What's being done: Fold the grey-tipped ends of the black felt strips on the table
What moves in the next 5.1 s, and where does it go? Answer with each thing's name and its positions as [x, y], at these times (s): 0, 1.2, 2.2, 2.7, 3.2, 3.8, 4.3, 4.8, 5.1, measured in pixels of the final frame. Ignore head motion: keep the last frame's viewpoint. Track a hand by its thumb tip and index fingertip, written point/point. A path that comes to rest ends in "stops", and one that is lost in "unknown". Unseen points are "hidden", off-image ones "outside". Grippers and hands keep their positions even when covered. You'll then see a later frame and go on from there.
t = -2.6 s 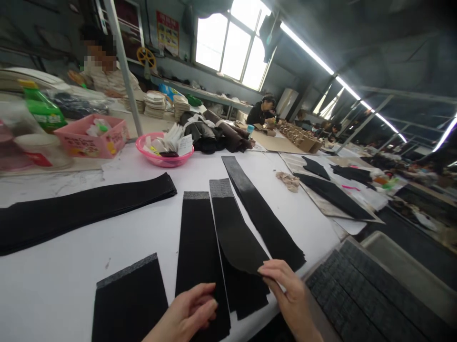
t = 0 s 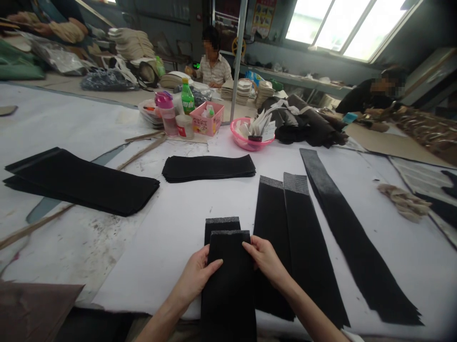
black felt strip with narrow grey tip: [230, 287] [225, 267] [225, 264] [225, 263] [225, 264] [225, 266] [226, 265] [228, 269] [227, 271]
left hand: [224, 258]/[226, 249] [209, 230]/[202, 243] [209, 230]/[202, 243] [209, 231]/[202, 243] [208, 230]/[202, 242] [208, 229]/[202, 241] [208, 230]/[202, 241] [211, 233]/[217, 224] [212, 234]/[222, 225]
right hand: [243, 241]/[246, 251] [239, 227]/[244, 235] [240, 225]/[244, 234] [240, 225]/[244, 234] [239, 225]/[244, 234] [239, 225]/[244, 234] [240, 226]/[244, 234] stops

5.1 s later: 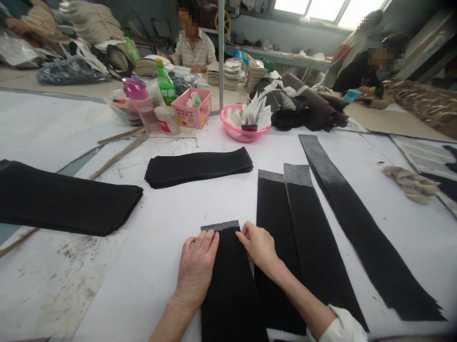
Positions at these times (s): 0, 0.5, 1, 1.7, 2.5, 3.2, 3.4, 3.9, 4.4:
left hand: [209, 247]/[219, 235] [207, 252]/[217, 236] [206, 253]/[218, 237] [208, 232]/[212, 226] [209, 233]/[209, 235] [203, 239]/[210, 229] [203, 239]/[210, 230] [205, 241]/[214, 229] [207, 241]/[219, 228]
right hand: [240, 233]/[245, 237] [238, 239]/[230, 232] [229, 229]/[226, 227] [219, 228]/[221, 223] [218, 229]/[217, 229] [220, 230]/[217, 229] [220, 230]/[216, 229] [220, 229]/[216, 229] [228, 229]/[225, 229]

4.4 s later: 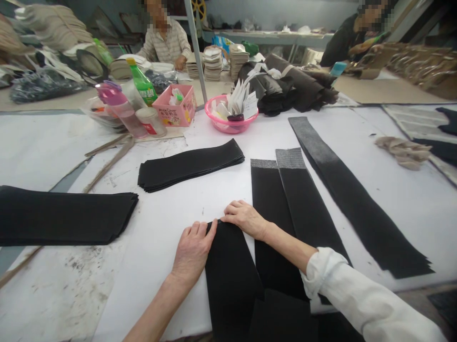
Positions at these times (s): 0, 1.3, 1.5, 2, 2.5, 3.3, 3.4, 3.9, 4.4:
left hand: [206, 235]/[216, 221] [218, 231]/[228, 218] [219, 230]/[230, 217] [220, 230]/[231, 217] [220, 230]/[232, 217] [213, 235]/[220, 221] [208, 237]/[215, 222] [191, 245]/[200, 228] [192, 245]/[200, 232]
right hand: [225, 221]/[222, 221] [235, 218]/[233, 218] [236, 218]/[236, 218] [236, 216]/[237, 215] [240, 219]/[235, 216] [239, 222]/[229, 215] [239, 222]/[229, 214] [240, 221]/[229, 215] [225, 224]/[225, 217]

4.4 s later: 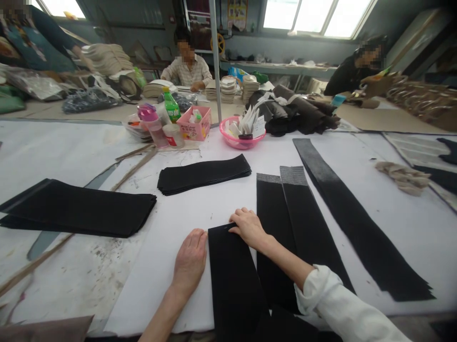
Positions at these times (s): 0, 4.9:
left hand: [202, 244]/[209, 234] [198, 204]/[197, 197]
right hand: [231, 229]/[232, 223] [260, 249]/[261, 230]

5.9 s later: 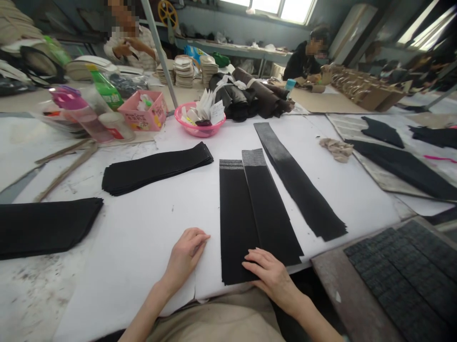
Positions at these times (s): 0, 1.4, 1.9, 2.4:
black felt strip with grey tip: [237, 220] [231, 224] [198, 222] [196, 234]
left hand: [205, 243]/[211, 240] [231, 179]/[233, 179] [189, 207]/[187, 202] [179, 218]/[173, 205]

